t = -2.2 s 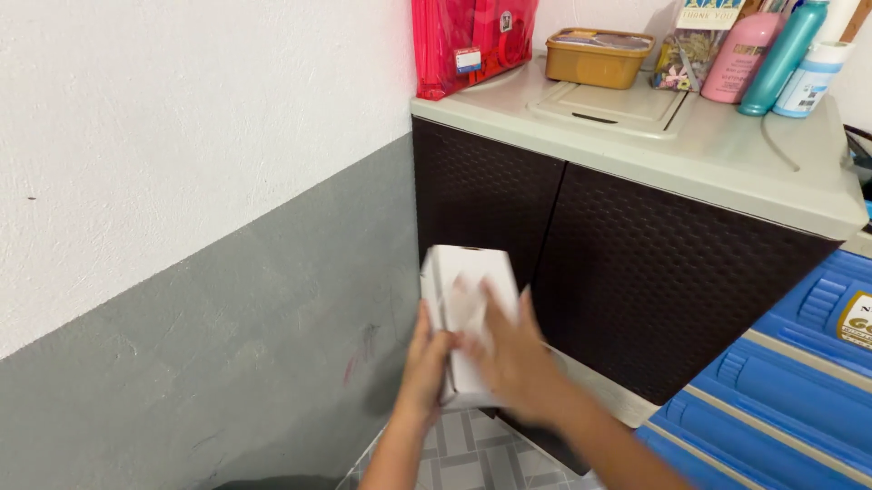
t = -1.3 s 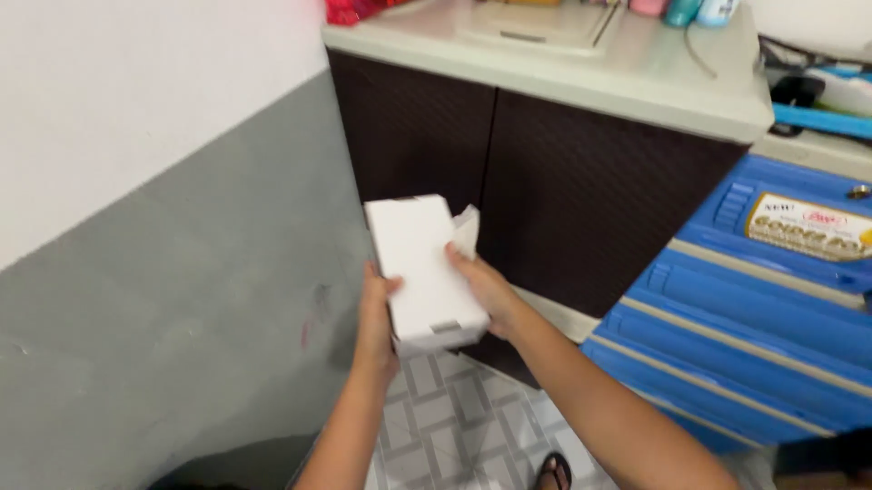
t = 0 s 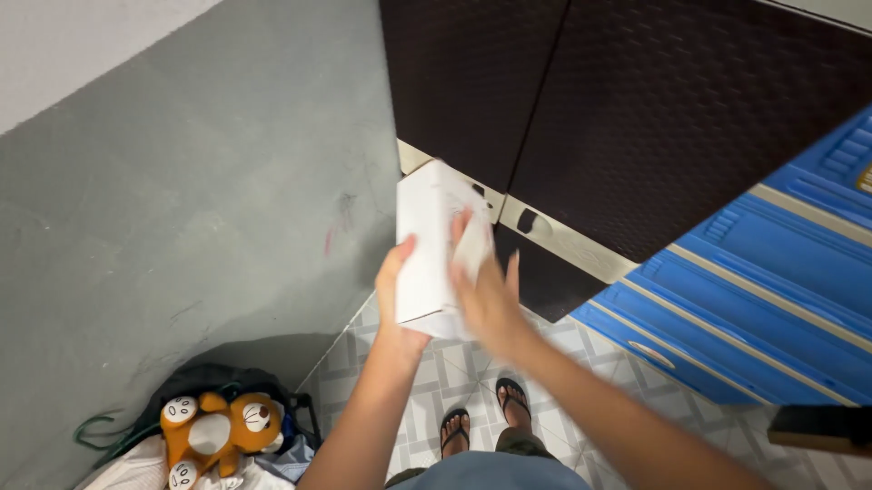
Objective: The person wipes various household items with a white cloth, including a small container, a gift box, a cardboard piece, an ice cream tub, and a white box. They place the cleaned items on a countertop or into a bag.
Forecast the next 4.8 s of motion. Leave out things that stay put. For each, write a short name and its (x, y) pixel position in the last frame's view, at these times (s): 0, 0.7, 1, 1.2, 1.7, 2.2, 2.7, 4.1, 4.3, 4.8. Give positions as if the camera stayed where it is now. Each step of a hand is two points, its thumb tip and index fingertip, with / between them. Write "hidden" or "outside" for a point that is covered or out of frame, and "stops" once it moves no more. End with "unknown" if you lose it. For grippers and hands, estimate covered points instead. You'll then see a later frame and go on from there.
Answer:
white cardboard box: (439, 249) (466, 289) (463, 307) (478, 322) (433, 252) (431, 247) (383, 260) (415, 269) (442, 281) (462, 289)
white cloth: (473, 248) (479, 185) (528, 276) (473, 231) (463, 248) (452, 269) (438, 295) (432, 228) (439, 213) (498, 211)
left hand: (416, 246)/(455, 232) (456, 297)/(449, 248) (462, 347)/(463, 264) (467, 376)/(483, 288) (381, 246)/(422, 232) (375, 239)/(413, 221) (349, 255)/(380, 239) (377, 267)/(405, 251) (396, 272)/(425, 259) (423, 271)/(415, 251)
right hand: (456, 270)/(466, 223) (466, 204)/(470, 190) (473, 210)/(453, 211) (469, 205)/(448, 227) (458, 217)/(467, 168) (426, 207)/(477, 157) (423, 307)/(424, 242) (404, 236)/(414, 196) (424, 218)/(432, 177) (503, 221)/(454, 229)

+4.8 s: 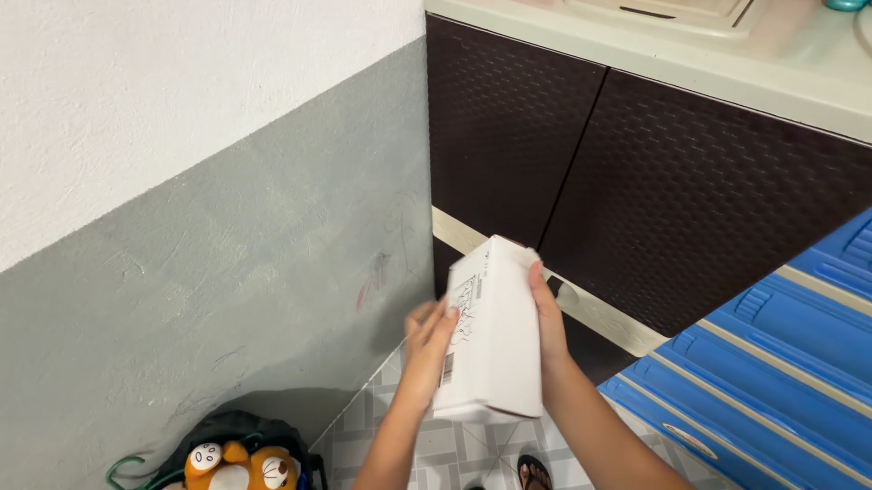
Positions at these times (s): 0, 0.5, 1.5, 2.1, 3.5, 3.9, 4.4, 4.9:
white cardboard box: (490, 331) (504, 332) (477, 303) (437, 300) (457, 312) (447, 326) (461, 334) (473, 324)
white cloth: (530, 259) (531, 257) (471, 222) (435, 305) (494, 280) (475, 296) (493, 301) (503, 307)
left hand: (455, 310)/(447, 290) (519, 367)/(475, 284) (472, 339)/(437, 261) (437, 345)/(404, 275) (455, 310)/(426, 266) (422, 307)/(415, 280) (441, 318)/(429, 289) (479, 323)/(423, 270)
right hand: (535, 269)/(487, 272) (531, 259)/(527, 253) (481, 246)/(477, 202) (441, 333)/(425, 284) (480, 304)/(477, 292) (476, 328)/(471, 278) (477, 360)/(504, 276) (473, 354)/(507, 284)

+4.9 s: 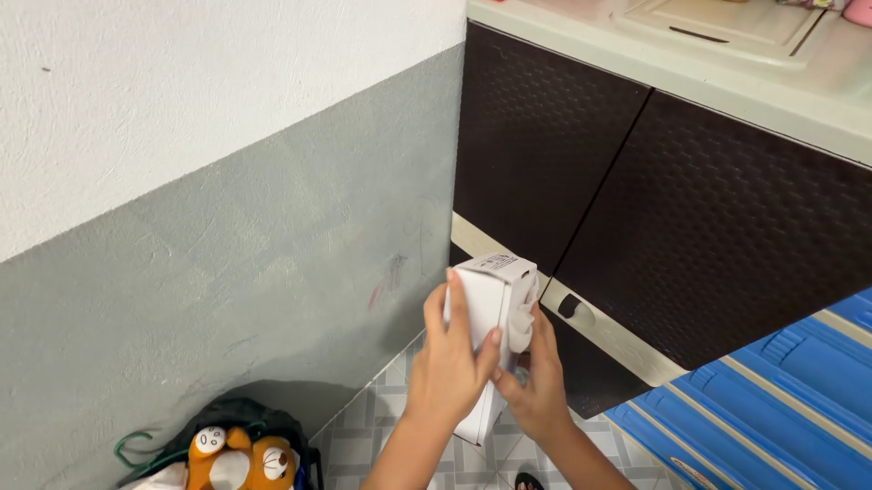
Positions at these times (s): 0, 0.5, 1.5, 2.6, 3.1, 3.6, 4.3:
white cardboard box: (490, 333) (509, 339) (523, 336) (532, 337) (539, 335) (548, 335) (560, 333)
white cloth: (522, 320) (546, 315) (588, 308) (599, 308) (609, 306) hidden hidden
pack of mauve press-on nails: hidden hidden (514, 336) (527, 380) (532, 429) stops
pack of dark-tipped press-on nails: hidden hidden hidden (538, 339) (538, 339) (541, 345) (547, 409)
left hand: (498, 333)/(445, 275) (481, 273)/(480, 253) (459, 335)/(479, 282) (495, 390)/(508, 358) (533, 339)/(539, 321) (509, 326)/(537, 269) (560, 440)/(537, 403)
right hand: (488, 364)/(527, 297) (523, 331)/(508, 324) (588, 320)/(538, 306) (610, 321)/(543, 305) (616, 320)/(551, 305) (618, 323)/(562, 304) (630, 327)/(556, 310)

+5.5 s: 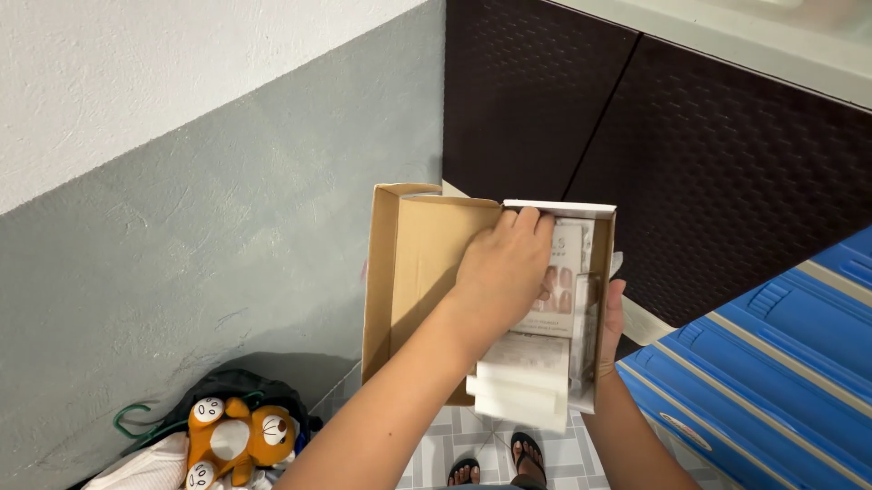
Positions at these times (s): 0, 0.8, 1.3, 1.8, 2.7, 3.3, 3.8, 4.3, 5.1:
white cardboard box: (545, 305) (546, 312) (546, 304) (545, 300) (544, 291) (549, 285) (545, 285) (551, 278) (568, 255)
white cloth: (616, 263) hidden hidden hidden hidden hidden hidden hidden (636, 269)
pack of mauve press-on nails: (519, 411) (519, 411) (519, 411) (519, 411) (519, 411) (560, 291) (554, 275) (561, 262) (561, 262)
pack of dark-tipped press-on nails: (520, 391) (520, 391) (548, 325) (544, 314) (548, 282) hidden hidden hidden hidden
left hand: (542, 286)/(542, 235) (536, 277)/(566, 237) (542, 294)/(534, 268) (544, 283)/(540, 250) (552, 261)/(555, 217) (546, 246)/(553, 229) (543, 215)/(530, 180) (405, 174)/(403, 152) (544, 330)/(554, 215)
right hand: (621, 283)/(562, 267) (617, 287)/(567, 273) (617, 282)/(565, 268) (616, 280)/(568, 265) (614, 270)/(562, 256) (615, 273)/(570, 252) (613, 273)/(568, 249) (621, 271)/(574, 245) (624, 265)/(585, 241)

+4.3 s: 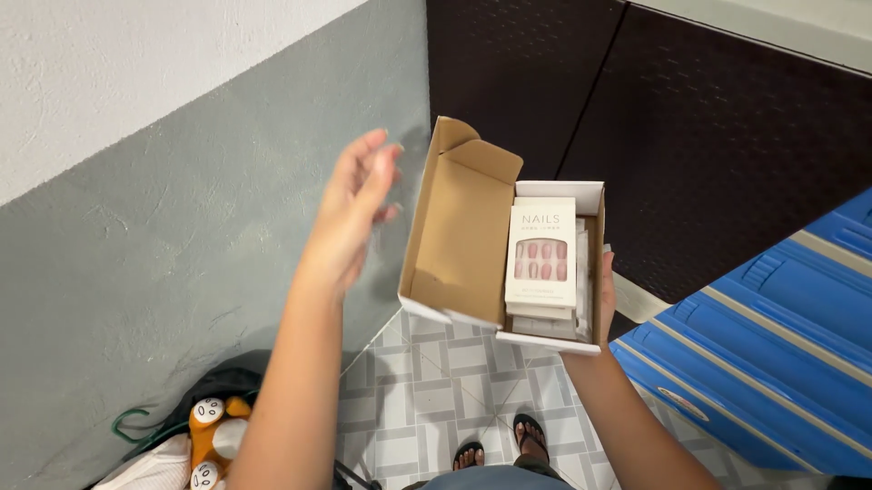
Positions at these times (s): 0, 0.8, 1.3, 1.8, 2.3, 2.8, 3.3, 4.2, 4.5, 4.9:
white cardboard box: (538, 264) (553, 240) (564, 237) (543, 247) (528, 248) (537, 239) (507, 225) (498, 255) (479, 258) (490, 252)
white cloth: hidden (622, 251) (622, 243) (594, 235) (581, 232) (595, 229) (603, 228) (604, 189) (720, 189) hidden
left hand: (380, 165)/(379, 143) (529, 318)/(534, 201) (534, 341)/(569, 249) (554, 298)/(504, 215) (527, 272)/(502, 203) (536, 344)/(525, 216) (482, 287)/(455, 212) (445, 287)/(446, 205) (407, 263)/(409, 202) (403, 206)/(426, 196)
right hand: (607, 254)/(560, 229) (610, 247)/(571, 225) (607, 241)/(569, 219) (586, 236)/(542, 221) (558, 232)/(531, 225) (570, 225)/(540, 215) (582, 213)/(575, 204) (582, 191)/(584, 193) (737, 164)/(716, 159) (560, 228)/(553, 182)

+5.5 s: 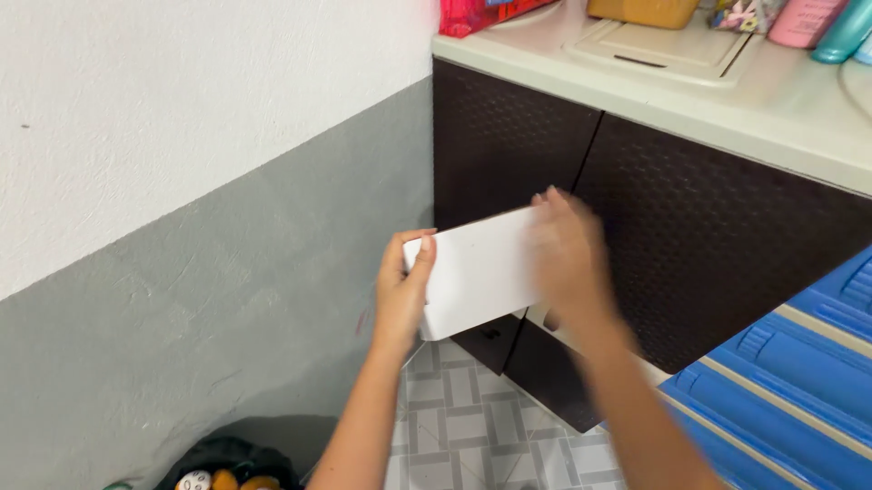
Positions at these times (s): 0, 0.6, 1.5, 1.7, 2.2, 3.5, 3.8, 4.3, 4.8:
white cardboard box: (484, 269) (479, 274) (474, 204) (503, 95) (574, 18) (525, 12) (525, 12) (525, 12) hidden
white cloth: hidden hidden hidden (644, 54) (676, 44) outside outside outside outside
left hand: (432, 239)/(436, 236) (436, 248)/(440, 247) (434, 113)/(436, 105) (553, 43)/(537, 13) (610, 20)/outside outside outside outside outside
right hand: (530, 234)/(546, 195) (502, 222)/(513, 169) (611, 101)/(588, 98) (639, 46)/(622, 48) (697, 4)/(677, 22) outside outside outside outside

